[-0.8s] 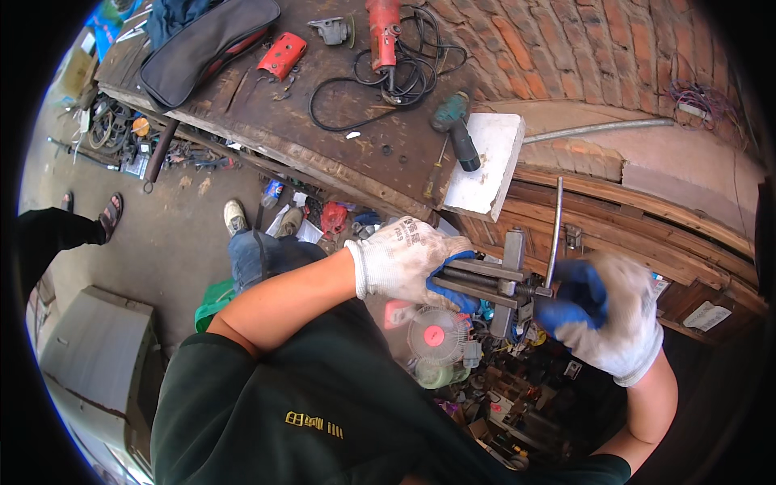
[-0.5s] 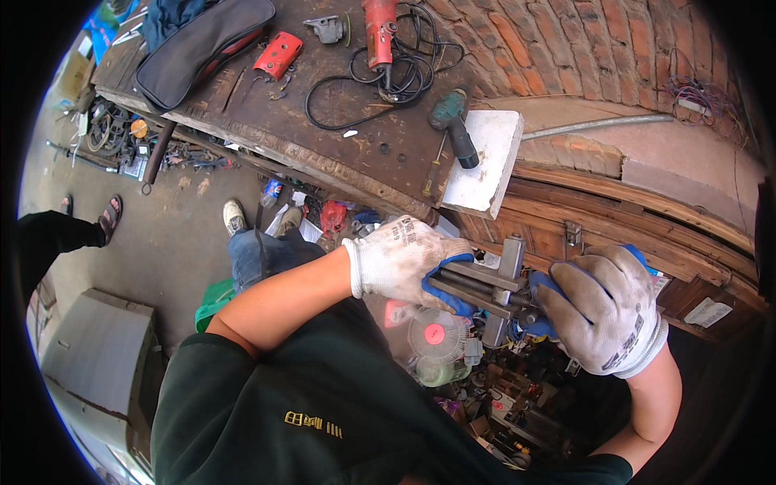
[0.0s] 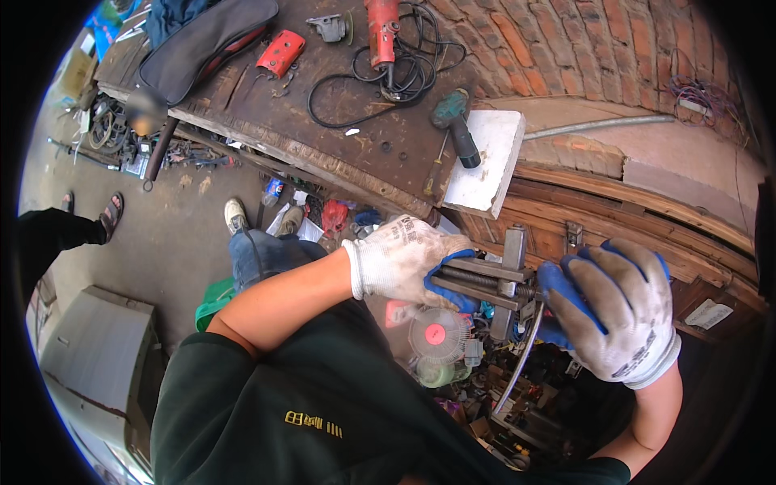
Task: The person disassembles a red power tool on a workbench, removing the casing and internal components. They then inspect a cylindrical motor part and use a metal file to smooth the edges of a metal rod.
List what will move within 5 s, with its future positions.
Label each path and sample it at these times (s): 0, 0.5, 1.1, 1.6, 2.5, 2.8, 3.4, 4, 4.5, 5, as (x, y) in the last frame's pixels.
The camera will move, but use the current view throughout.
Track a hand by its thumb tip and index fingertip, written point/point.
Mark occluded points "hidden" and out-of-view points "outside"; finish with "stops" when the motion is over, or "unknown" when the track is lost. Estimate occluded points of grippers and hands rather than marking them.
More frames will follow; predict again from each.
metal bearing puller: (492, 281) (482, 268) (358, 60) (432, 88) (493, 161) (504, 177) (527, 200) (537, 243) (551, 252) (531, 238)
cylindrical motor armature: hidden hidden (370, 267) (396, 272) (420, 284) (431, 300) (431, 315) (441, 338) stops
left hand: (451, 310)/(465, 266) (450, 302)/(464, 253) (277, 102)/(410, 138) (356, 97)/(450, 163) (447, 137)/(501, 203) (465, 156)/(506, 224) (475, 181)/(501, 247) (505, 242)/(495, 288) (498, 231)/(488, 285) (509, 234)/(490, 285)
right hand: (561, 314)/(565, 276) (579, 289)/(591, 271) (359, 300)/(360, 259) (401, 295)/(394, 263) (525, 120)/(496, 99) (530, 137)/(505, 118) (596, 186)/(551, 147) (592, 222)/(590, 178) (623, 241)/(601, 172) (574, 223)/(561, 191)

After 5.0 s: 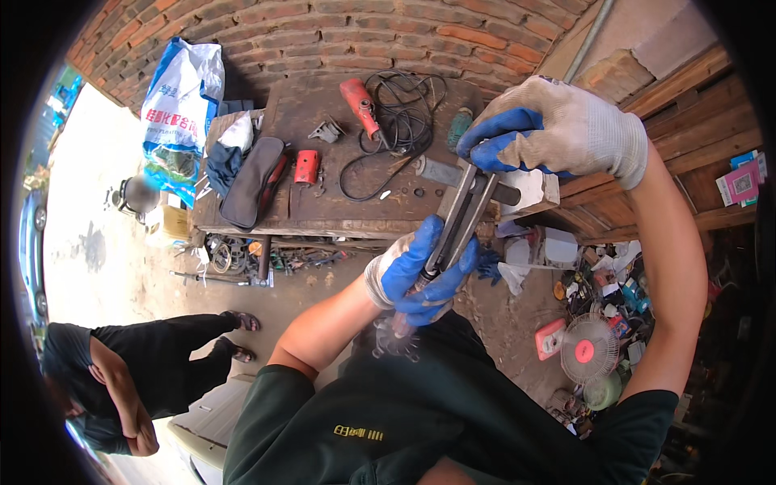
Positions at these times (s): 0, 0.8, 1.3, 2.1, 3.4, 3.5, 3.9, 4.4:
metal bearing puller: (467, 204) (484, 212) (475, 213) (476, 217) (478, 203) (480, 202) (508, 211) (512, 267)
cylindrical motor armature: (401, 321) (403, 326) (397, 326) (401, 329) (457, 299) (447, 293) (454, 283) hidden
left hand: (422, 213)/(472, 267) (435, 223)/(484, 277) (426, 227)/(474, 277) (432, 228)/(476, 277) (451, 204)/(482, 239) (452, 204)/(479, 237) (488, 205)/(500, 241) (508, 292)/(500, 298)
right hand: (495, 162)/(484, 142) (505, 165)/(490, 147) (542, 187)/(494, 139) (493, 176)/(510, 142) (620, 269)/(620, 250) (571, 342)/(572, 335) (390, 433)/(386, 434) (493, 384)/(490, 383)

